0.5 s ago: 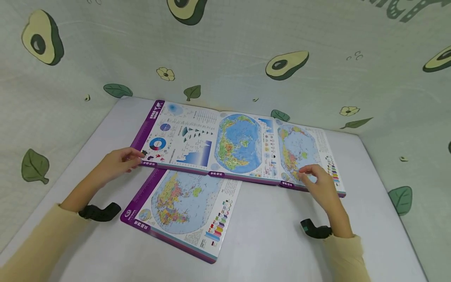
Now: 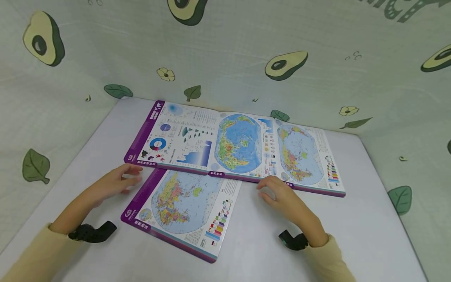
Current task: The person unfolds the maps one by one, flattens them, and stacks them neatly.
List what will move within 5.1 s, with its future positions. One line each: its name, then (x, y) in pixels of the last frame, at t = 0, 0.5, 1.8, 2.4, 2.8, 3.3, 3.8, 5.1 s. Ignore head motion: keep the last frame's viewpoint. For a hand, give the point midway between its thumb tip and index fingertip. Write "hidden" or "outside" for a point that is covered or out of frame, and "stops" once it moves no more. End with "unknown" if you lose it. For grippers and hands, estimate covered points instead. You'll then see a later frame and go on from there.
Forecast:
purple-edged folding world map: (183, 208) (183, 208) (182, 204) (183, 183) (191, 174) (202, 149) (214, 146) (216, 161)
left hand: (140, 176) (142, 180) (142, 190) (141, 175) (150, 171) (153, 146) (167, 124) (175, 144)
right hand: (260, 195) (232, 216) (221, 227) (231, 203) (232, 188) (249, 171) (266, 167) (269, 159)

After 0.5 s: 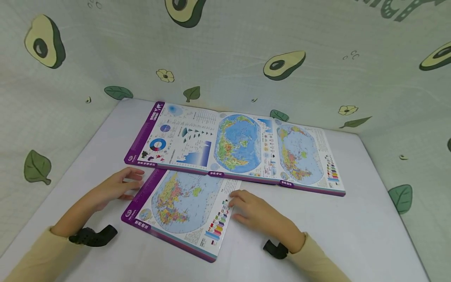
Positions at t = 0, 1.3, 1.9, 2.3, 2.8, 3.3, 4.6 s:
purple-edged folding world map: (183, 208) (182, 205) (182, 184) (191, 174) (201, 149) (213, 146) (216, 161)
left hand: (142, 180) (142, 191) (141, 175) (150, 171) (153, 146) (166, 125) (174, 144)
right hand: (232, 215) (221, 226) (230, 203) (231, 187) (247, 170) (264, 166) (268, 158)

